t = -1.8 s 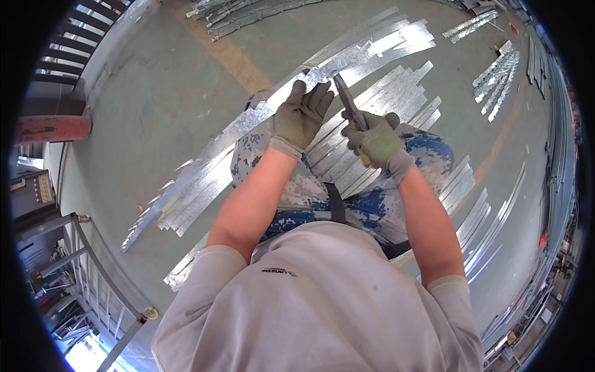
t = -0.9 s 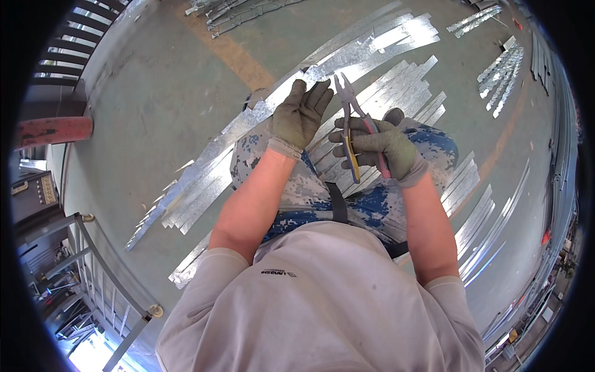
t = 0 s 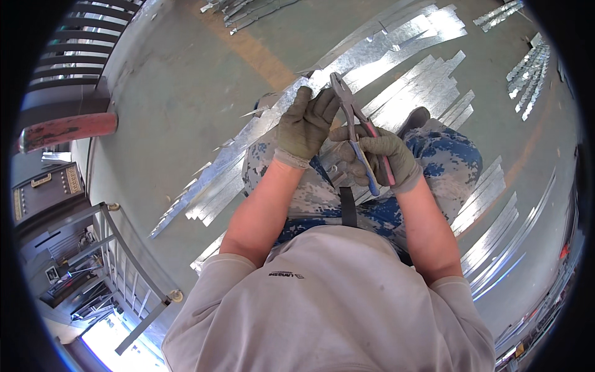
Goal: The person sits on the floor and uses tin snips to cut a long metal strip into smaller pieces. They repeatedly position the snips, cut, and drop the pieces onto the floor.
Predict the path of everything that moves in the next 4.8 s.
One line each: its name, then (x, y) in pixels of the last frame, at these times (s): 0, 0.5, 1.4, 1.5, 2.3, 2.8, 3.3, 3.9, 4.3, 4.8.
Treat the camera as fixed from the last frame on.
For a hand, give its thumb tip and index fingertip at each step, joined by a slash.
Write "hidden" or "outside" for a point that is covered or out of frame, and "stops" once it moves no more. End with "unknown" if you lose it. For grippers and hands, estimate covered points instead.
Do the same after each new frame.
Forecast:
pliers with red and yellow handles: (356, 119) (355, 120) (399, 101) (410, 92) (365, 138) (354, 126) (351, 122) (349, 120) (349, 113) (354, 116)
long notched metal strip: (283, 105) (288, 102) (309, 88) (314, 85) (298, 102) (298, 103) (298, 105) (303, 100) (309, 97) (300, 102)
left hand: (298, 96)/(306, 97) (304, 93)/(312, 91) (343, 65)/(353, 63) (350, 62)/(362, 59) (308, 91)/(324, 87) (310, 90)/(329, 90) (310, 88)/(332, 91) (319, 87)/(341, 90) (324, 83)/(346, 85) (308, 86)/(325, 83)
right hand: (366, 141)/(333, 134) (350, 138)/(340, 133) (389, 123)/(382, 98) (397, 111)/(394, 86) (360, 164)/(358, 143) (351, 152)/(354, 143) (346, 154)/(353, 129) (356, 158)/(362, 122) (356, 151)/(373, 117) (368, 150)/(373, 113)

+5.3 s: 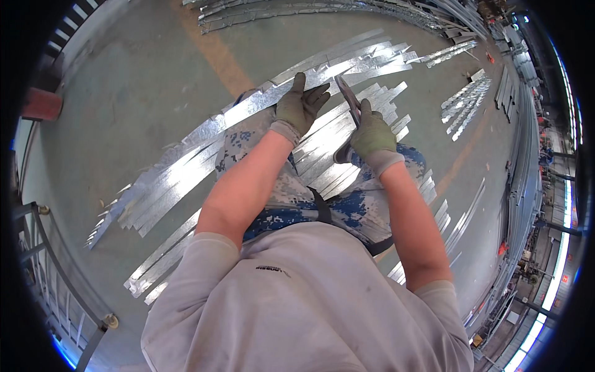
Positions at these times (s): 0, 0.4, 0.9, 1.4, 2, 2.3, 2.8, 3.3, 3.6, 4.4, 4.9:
pliers with red and yellow handles: (351, 100) (340, 115) (337, 111) (336, 111) (345, 111) (336, 116) (339, 115) (339, 117) (338, 115) (349, 113) (345, 111)
long notched metal strip: (282, 90) (281, 90) (278, 93) (277, 93) (279, 90) (282, 91) (283, 91) (287, 90) (285, 88) (289, 85) (291, 81)
left hand: (297, 74)/(304, 75) (298, 78)/(305, 77) (296, 77)/(301, 78) (294, 80)/(301, 78) (292, 80)/(302, 81) (297, 78)/(313, 79) (297, 78)/(314, 84) (301, 80)/(315, 85) (300, 78)/(316, 81) stops
right hand: (362, 132)/(365, 104) (342, 139)/(346, 118) (335, 133)/(339, 116) (337, 131)/(341, 118) (348, 129)/(340, 122) (344, 138)/(336, 131) (345, 135)/(338, 129) (347, 134)/(332, 130) (346, 131)/(329, 127) (359, 130)/(332, 122) (353, 126)/(326, 126)

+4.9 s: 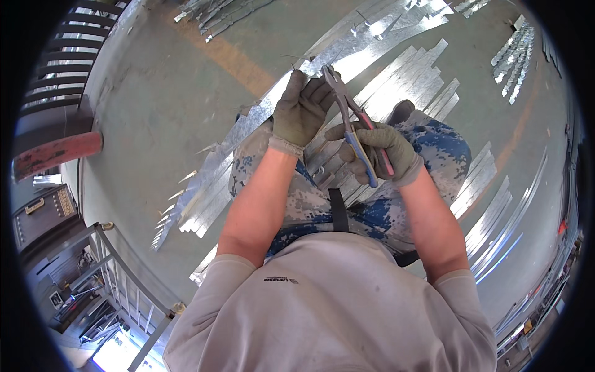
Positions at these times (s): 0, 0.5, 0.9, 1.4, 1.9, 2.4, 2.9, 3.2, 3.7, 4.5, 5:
pliers with red and yellow handles: (350, 112) (347, 111) (346, 111) (353, 109) (381, 97) (330, 145) (327, 127) (324, 129) (324, 127) (324, 132) (321, 140)
long notched metal strip: (280, 90) (282, 92) (281, 94) (268, 107) (268, 111) (267, 116) stops
left hand: (292, 75)/(305, 78) (301, 77)/(310, 75) (304, 75)/(314, 75) (280, 92)/(296, 82) (276, 96)/(287, 90) (277, 96)/(290, 88) (280, 96)/(293, 88) (278, 96)/(292, 90) stops
right hand: (359, 132)/(331, 133) (348, 128)/(341, 135) (344, 126)/(342, 134) (361, 123)/(343, 127) (391, 117)/(367, 110) (333, 169)/(336, 160) (333, 155)/(338, 133) (331, 158)/(334, 140) (335, 154)/(337, 133) (331, 167)/(329, 155) (326, 171)/(316, 163)

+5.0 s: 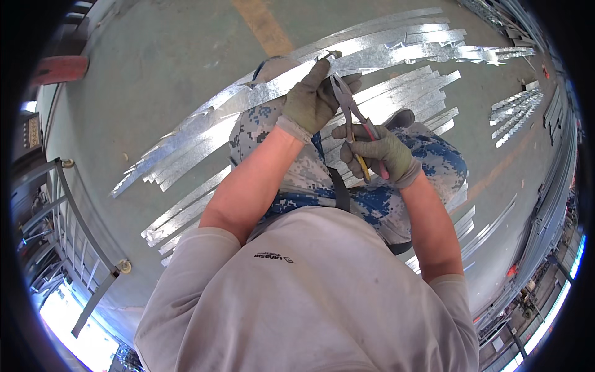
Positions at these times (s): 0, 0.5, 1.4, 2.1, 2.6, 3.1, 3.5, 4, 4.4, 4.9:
pliers with red and yellow handles: (352, 113) (348, 117) (360, 107) (359, 103) (357, 92) (359, 99) (358, 101) (354, 91) (360, 98) (398, 81)
long notched metal strip: (299, 75) (301, 73) (306, 73) (309, 70) (313, 63) (316, 64) (311, 63) (308, 64) (302, 70) (293, 67)
left hand: (319, 60)/(335, 59) (320, 60)/(333, 58) (328, 65)/(335, 62) (330, 63)/(338, 62) (336, 56)/(342, 58) (334, 59)/(341, 59) (332, 59)/(338, 59) (330, 55)/(338, 56) (326, 56)/(338, 59) (310, 54)/(323, 56)
right hand: (352, 144)/(337, 134) (344, 146)/(332, 131) (351, 138)/(352, 121) (357, 137)/(366, 114) (357, 124)/(377, 111) (360, 123)/(378, 112) (360, 130)/(373, 102) (355, 123)/(373, 108) (367, 124)/(377, 109) (397, 113)/(412, 88)

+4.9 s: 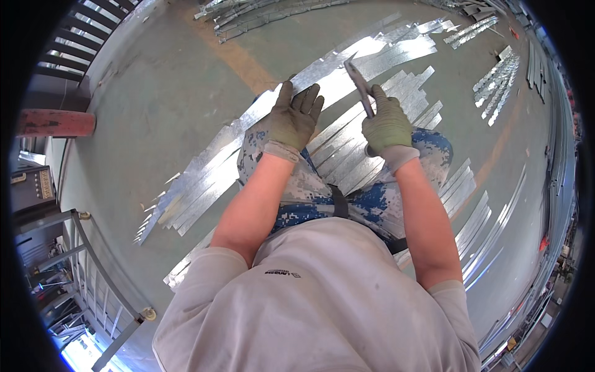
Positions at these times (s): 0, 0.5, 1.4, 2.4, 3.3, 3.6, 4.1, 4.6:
pliers with red and yellow handles: (362, 87) (376, 93) (325, 130) (326, 125) (330, 122) (331, 125) (330, 125) (338, 124)
long notched metal strip: (273, 99) (287, 96) (272, 106) (275, 108) (277, 108) stops
left hand: (284, 85)/(296, 84) (302, 81)/(311, 78) (323, 114)/(329, 94) (284, 83)/(309, 87) (284, 85)/(310, 85) (282, 86)/(312, 86) (283, 81)/(312, 83) (283, 80)/(308, 85)
right hand: (369, 114)/(376, 89) (384, 121)/(384, 101) (329, 157)/(329, 151) (326, 143)/(326, 139) (334, 141)/(329, 137) (338, 140)/(327, 139) (333, 142)/(322, 135) (338, 143)/(336, 140)

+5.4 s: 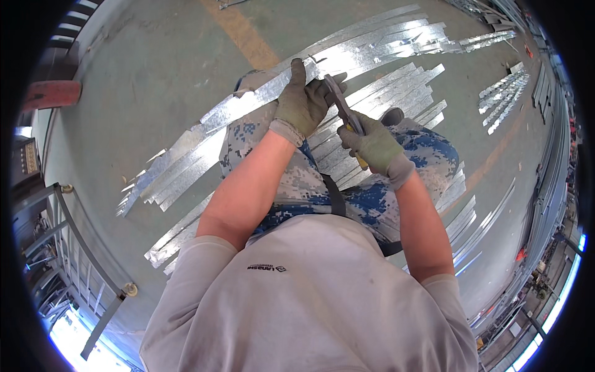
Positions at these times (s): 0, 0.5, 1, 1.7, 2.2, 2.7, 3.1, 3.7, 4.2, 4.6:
pliers with red and yellow handles: (345, 111) (346, 113) (344, 103) (342, 94) (342, 100) (344, 101) (343, 101) (342, 107) (336, 118) (341, 116)
long notched metal strip: (280, 85) (280, 85) (285, 83) (292, 77) (289, 81) (287, 80) (284, 80) stops
left hand: (290, 59)/(319, 70) (291, 59)/(321, 69) (297, 61)/(325, 67) (304, 55)/(337, 71) (302, 58)/(329, 70) (300, 59)/(326, 71) (299, 59)/(326, 69) (300, 63)/(322, 66) stops
right hand: (341, 132)/(341, 122) (340, 136)/(337, 120) (345, 135)/(343, 117) (347, 123)/(360, 111) (345, 128)/(353, 115) (351, 135)/(351, 119) (351, 128)/(352, 113) (344, 138)/(348, 120) (329, 137)/(330, 135) (335, 129)/(331, 129)

